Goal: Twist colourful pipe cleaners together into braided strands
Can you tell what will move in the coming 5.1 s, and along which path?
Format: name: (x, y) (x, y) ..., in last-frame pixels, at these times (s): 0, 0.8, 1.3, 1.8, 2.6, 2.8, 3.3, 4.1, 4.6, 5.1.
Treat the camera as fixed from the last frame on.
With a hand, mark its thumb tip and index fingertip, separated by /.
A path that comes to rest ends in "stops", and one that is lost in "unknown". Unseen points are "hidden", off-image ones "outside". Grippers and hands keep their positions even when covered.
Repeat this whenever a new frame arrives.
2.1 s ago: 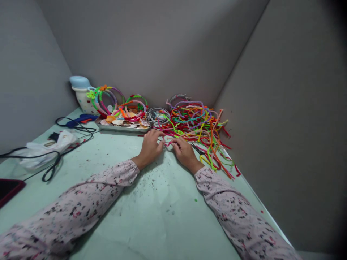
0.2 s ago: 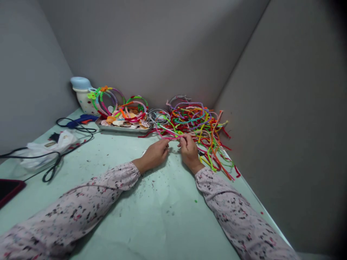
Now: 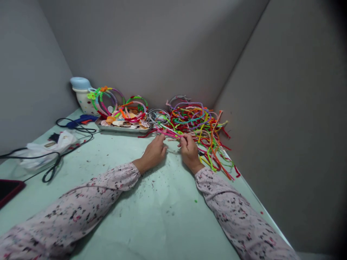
pink and pale pipe cleaner strand: (169, 136) (160, 150) (159, 151) (159, 150) (159, 146) (159, 146) (160, 142) (160, 139) stops
left hand: (166, 147)/(169, 134) (170, 143)/(170, 140) (170, 144)/(169, 142) (171, 145)/(167, 144) (169, 145)/(167, 145) (169, 145)/(167, 145) (169, 144)/(167, 145) (167, 144)/(167, 146) stops
right hand: (183, 138)/(180, 137) (175, 144)/(171, 143) (174, 145)/(170, 143) (173, 145)/(170, 144) (173, 145)/(170, 144) (173, 145)/(170, 144) (172, 146)/(170, 145) (172, 147)/(169, 146) (171, 147)/(168, 146) (170, 149)/(167, 146)

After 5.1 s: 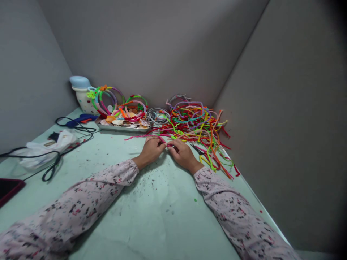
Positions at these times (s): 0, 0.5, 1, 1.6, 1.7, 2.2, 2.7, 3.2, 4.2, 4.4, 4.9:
left hand: (166, 144)/(166, 147) (166, 144)/(166, 148) (167, 144)/(165, 148) (166, 144)/(164, 149) (167, 144)/(165, 149) (167, 144)/(166, 147) (165, 145)/(164, 150) (167, 144)/(166, 141) (169, 143)/(170, 142) stops

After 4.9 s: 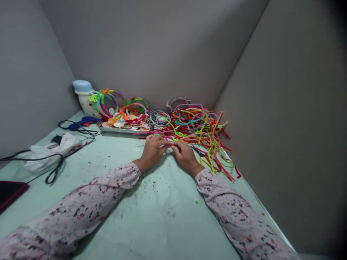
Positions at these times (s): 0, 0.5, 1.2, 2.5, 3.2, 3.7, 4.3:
pink and pale pipe cleaner strand: (165, 139) (165, 139) (167, 143) (170, 146) stops
right hand: (173, 147)/(171, 145) (173, 148)/(170, 145) (175, 147)/(170, 144) (178, 140)/(177, 146) (177, 144)/(176, 148) stops

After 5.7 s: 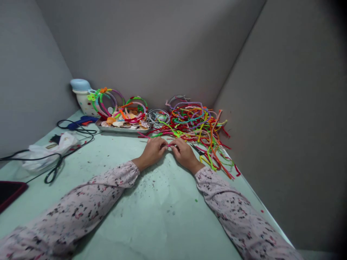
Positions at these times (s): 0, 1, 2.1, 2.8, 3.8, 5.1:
pink and pale pipe cleaner strand: (168, 145) (167, 141) (165, 142) (165, 144) (167, 137) (163, 148)
left hand: (168, 146)/(168, 146) (167, 146)/(166, 143) (169, 144)/(168, 147) (167, 146)/(165, 150) (168, 143)/(168, 137) (170, 144)/(168, 141)
right hand: (173, 146)/(169, 146) (179, 141)/(176, 140) (172, 146)/(169, 143) (170, 147)/(168, 146) (177, 139)/(174, 138) (173, 144)/(169, 142)

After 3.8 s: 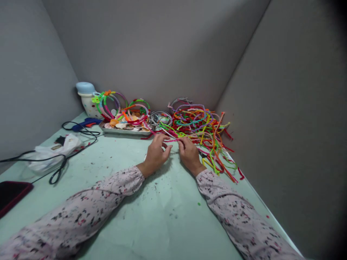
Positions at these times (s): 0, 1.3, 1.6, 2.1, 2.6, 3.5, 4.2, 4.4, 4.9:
pink and pale pipe cleaner strand: (169, 139) (166, 151) (165, 150) (165, 143) stops
left hand: (170, 146)/(170, 139) (173, 146)/(171, 143) (173, 146)/(170, 145) (172, 147)/(169, 144) (172, 147)/(169, 145) (170, 146)/(168, 148) (169, 146)/(167, 150) (168, 146)/(167, 150) (169, 144)/(168, 146)
right hand: (180, 142)/(177, 140) (175, 146)/(172, 144) (175, 146)/(171, 145) (175, 147)/(172, 146) (175, 147)/(172, 146) (174, 148)/(171, 148) (173, 149)/(171, 149) (173, 150)/(171, 151) (174, 148)/(171, 147)

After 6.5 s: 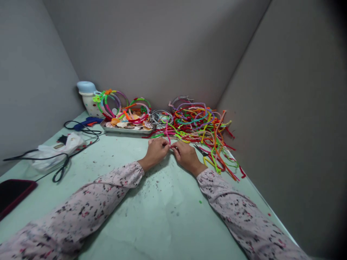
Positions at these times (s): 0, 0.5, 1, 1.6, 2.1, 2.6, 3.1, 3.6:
left hand: (169, 144)/(169, 148) (171, 145)/(171, 142) (172, 144)/(173, 141) (172, 143)/(173, 142) (172, 143)/(173, 143) stops

